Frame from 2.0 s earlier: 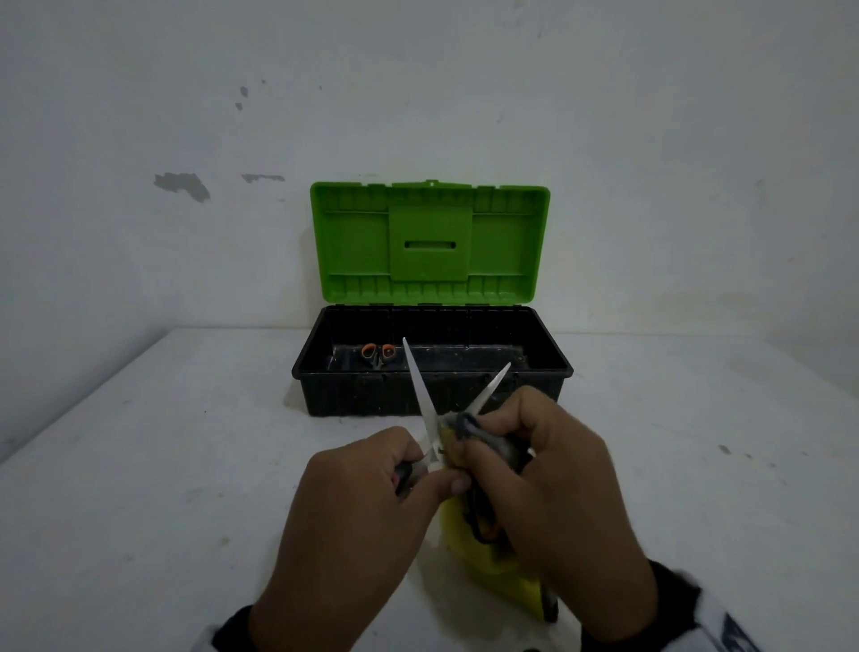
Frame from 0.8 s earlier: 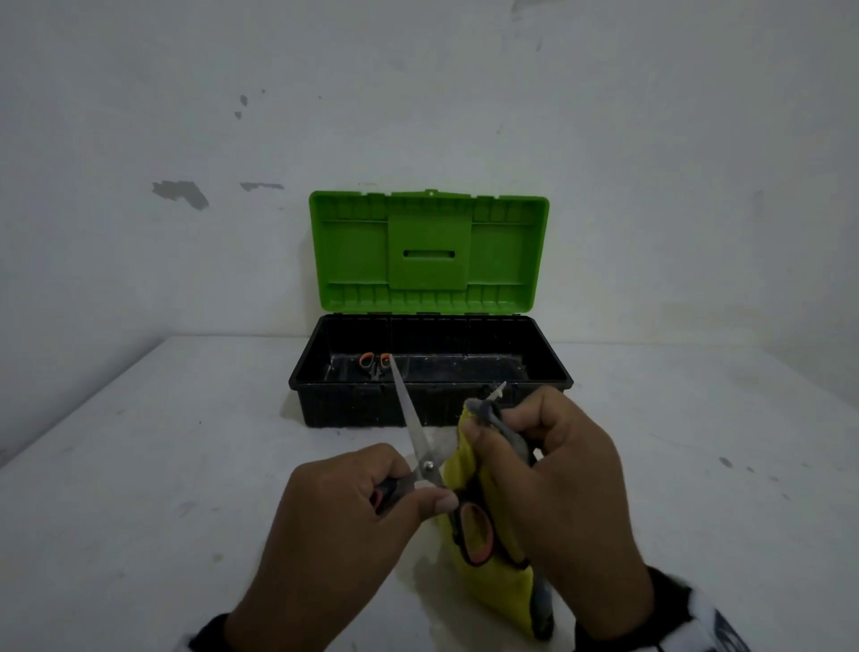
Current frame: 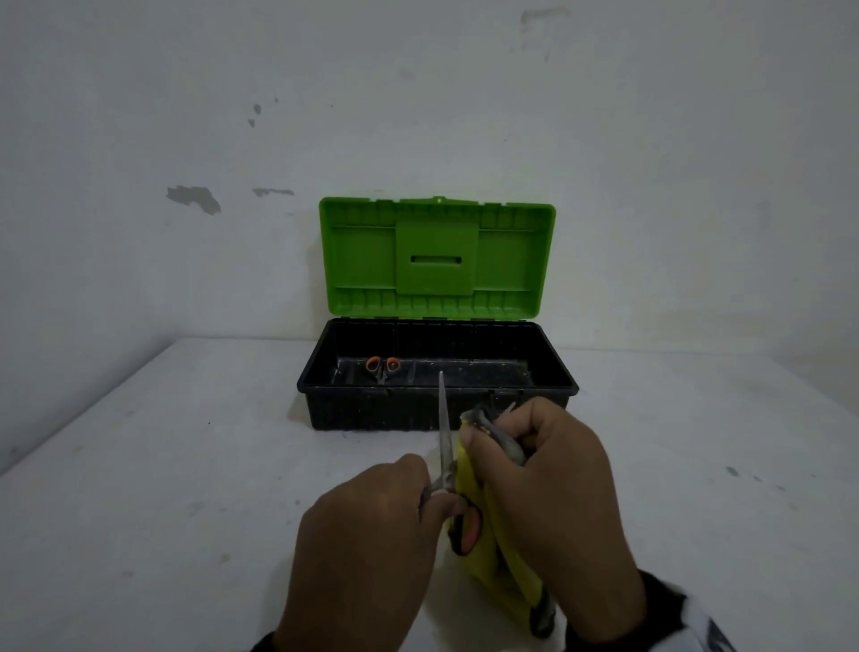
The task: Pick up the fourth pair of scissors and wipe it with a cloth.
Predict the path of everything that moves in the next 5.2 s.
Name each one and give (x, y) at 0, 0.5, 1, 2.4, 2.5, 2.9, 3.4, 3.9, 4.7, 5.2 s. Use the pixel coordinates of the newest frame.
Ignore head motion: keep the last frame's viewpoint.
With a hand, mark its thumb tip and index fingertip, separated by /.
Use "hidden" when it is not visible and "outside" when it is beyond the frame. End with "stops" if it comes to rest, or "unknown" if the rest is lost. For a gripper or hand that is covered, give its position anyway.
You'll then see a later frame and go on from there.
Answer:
black and pink scissors: (447, 479) (445, 482) (424, 471) (452, 481) (458, 481) (437, 468) (451, 472) (430, 465) (444, 488) (450, 483)
yellow and grey cloth: (497, 538) (511, 519) (513, 518) (517, 502) (522, 499) (521, 526) (514, 541) (534, 502) (524, 521) (509, 583)
left hand: (471, 523)/(429, 533) (471, 514)/(427, 535) (459, 503)/(411, 512) (498, 520)/(444, 529) (503, 523)/(446, 540) (477, 496)/(428, 513) (495, 507)/(430, 529) (440, 491)/(416, 486) (395, 446)/(413, 465) (393, 422)/(428, 442)
right hand: (466, 434)/(488, 452) (484, 413)/(510, 434) (487, 439)/(507, 438) (499, 407)/(525, 433) (510, 393)/(535, 422) (487, 437)/(515, 449) (486, 394)/(514, 422) (563, 379)/(569, 405) (531, 433)/(521, 419) (462, 508)/(451, 495)

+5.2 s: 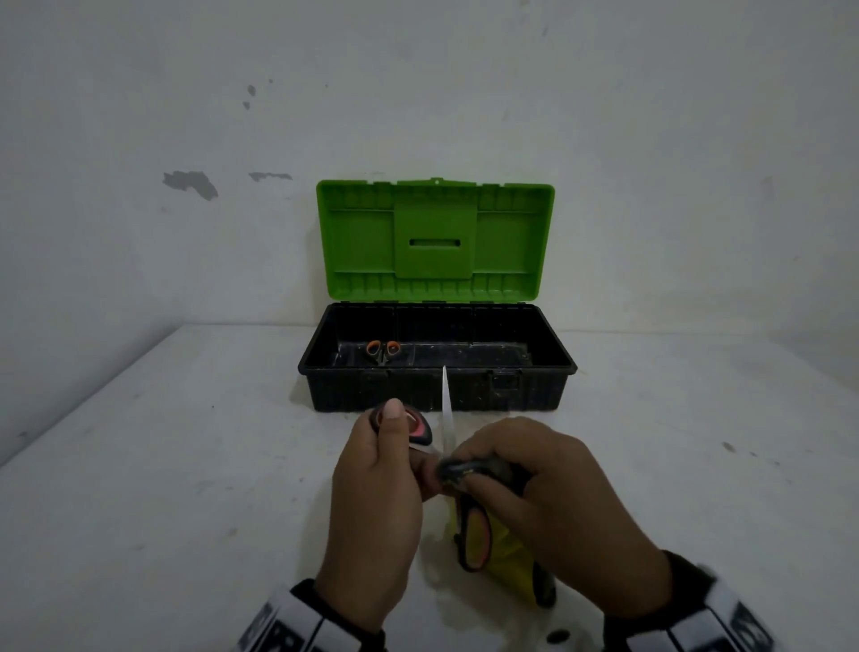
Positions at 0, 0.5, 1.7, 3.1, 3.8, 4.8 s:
black and pink scissors: (447, 454) (438, 429) (455, 446) (453, 430) (438, 440) (446, 443)
yellow and grey cloth: (505, 548) (499, 526) (507, 512) (498, 501) (498, 509) (494, 508)
left hand: (390, 396)/(426, 417) (373, 368)/(406, 358) (411, 377)/(425, 415) (444, 408)/(447, 408) (385, 373)/(413, 392) (409, 369)/(417, 402)
right hand: (459, 479)/(448, 466) (450, 429)/(439, 409) (472, 409)/(503, 427) (464, 392)/(494, 418) (460, 441)/(455, 432) (461, 417)/(495, 432)

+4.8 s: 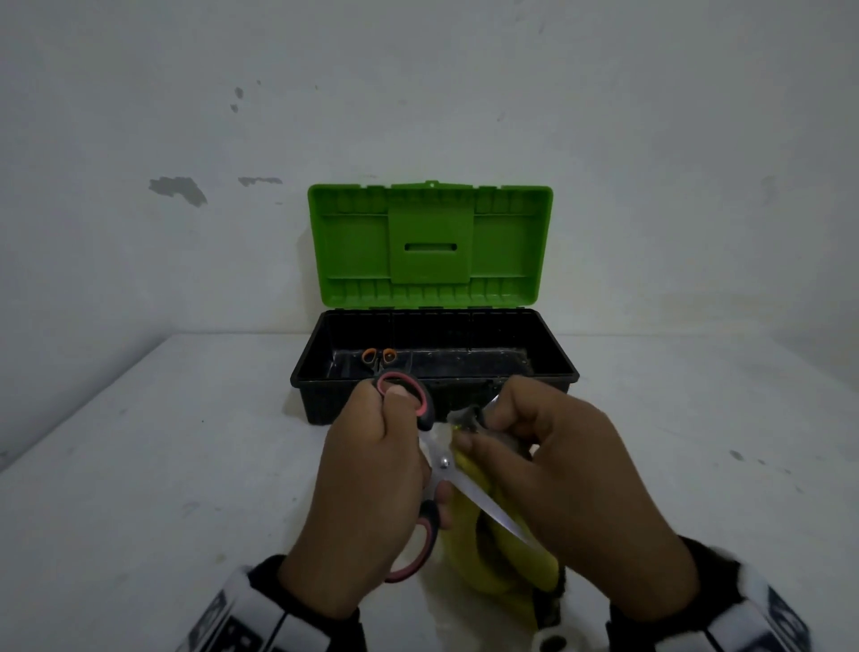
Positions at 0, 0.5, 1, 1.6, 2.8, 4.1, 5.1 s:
black and pink scissors: (444, 464) (449, 468) (437, 467) (462, 499) (467, 463) (413, 454) (405, 445)
yellow and grey cloth: (497, 538) (527, 499) (504, 505) (503, 463) (506, 559) (444, 512) (467, 519)
left hand: (404, 386)/(413, 420) (405, 405)/(418, 432) (403, 400)/(412, 433) (439, 409)/(441, 447) (469, 425)/(463, 441) (357, 387)/(389, 408) (338, 398)/(375, 412)
right hand: (460, 437)/(497, 454) (499, 394)/(539, 417) (473, 416)/(512, 436) (509, 360)/(523, 371) (454, 503)/(499, 516) (435, 458)/(457, 465) (466, 462)/(495, 470)

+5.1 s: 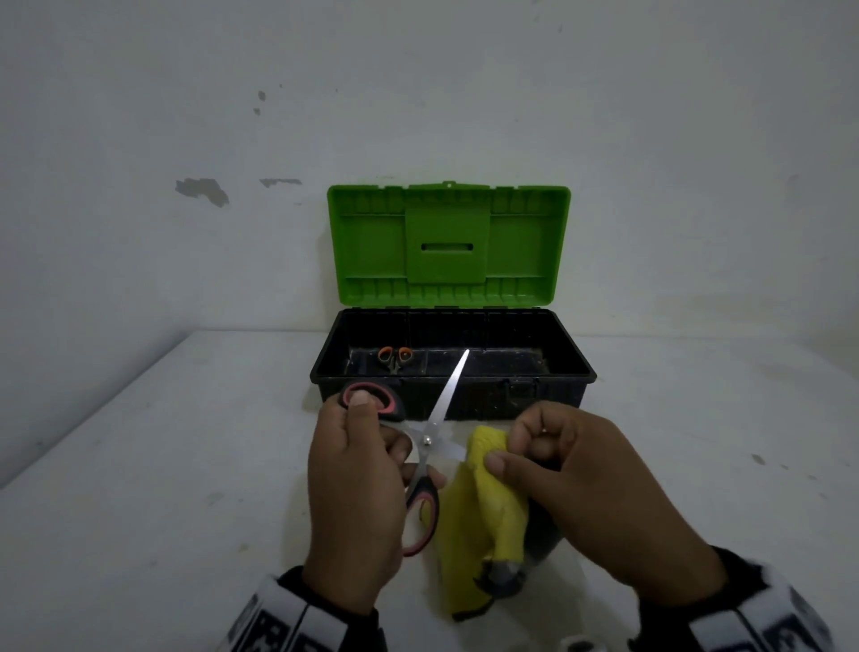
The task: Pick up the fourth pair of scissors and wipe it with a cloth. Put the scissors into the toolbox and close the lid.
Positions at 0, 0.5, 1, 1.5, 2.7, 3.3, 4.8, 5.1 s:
black and pink scissors: (427, 441) (408, 410) (458, 404) (469, 415) (467, 425) (488, 300) (447, 362) (447, 362)
yellow and grey cloth: (491, 514) (546, 554) (621, 540) (621, 540) (621, 540) (621, 540) hidden hidden
left hand: (362, 393)/(398, 407) (337, 387)/(367, 386) (397, 405)/(417, 396) (438, 444)/(441, 495) (437, 378)/(420, 363) (382, 353)/(349, 353) (354, 296)/(316, 296) (338, 182)/(320, 210)
right hand: (487, 459)/(517, 467) (554, 481)/(574, 481) (445, 461)/(443, 502) (456, 464)/(452, 488) (483, 442)/(455, 458) (483, 309)/(487, 327) (578, 271)/(598, 292) (580, 190)/(576, 235)

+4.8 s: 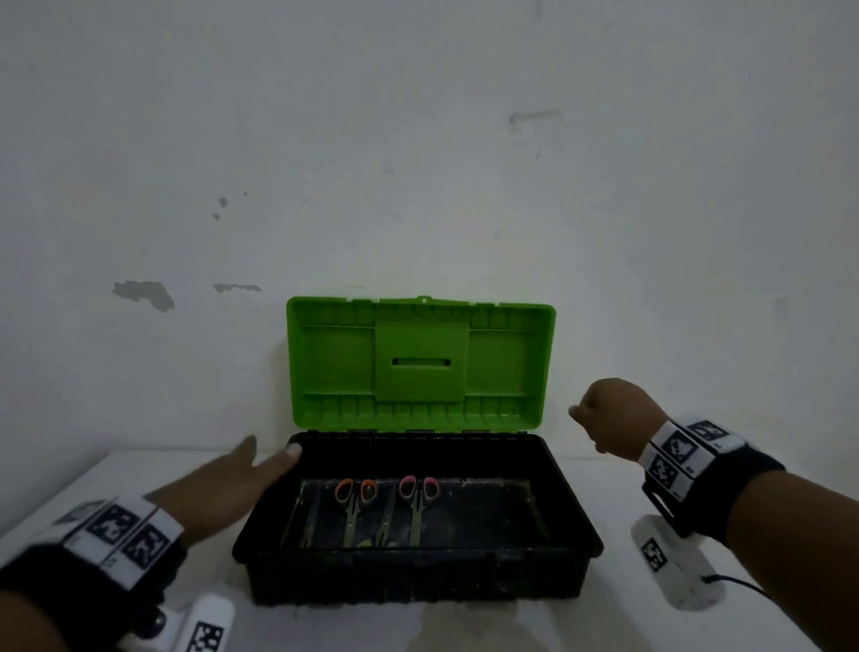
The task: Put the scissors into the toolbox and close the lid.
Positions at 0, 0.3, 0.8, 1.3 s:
green toolbox lid: (421, 363) (421, 363) (423, 370) (420, 472)
left hand: (301, 440)/(258, 428) (296, 298)/(276, 322) (297, 300)/(290, 333) (266, 515)/(248, 448)
right hand: (569, 402)/(595, 430) (566, 312)/(564, 356) (564, 306)/(559, 350) (581, 512)/(571, 508)

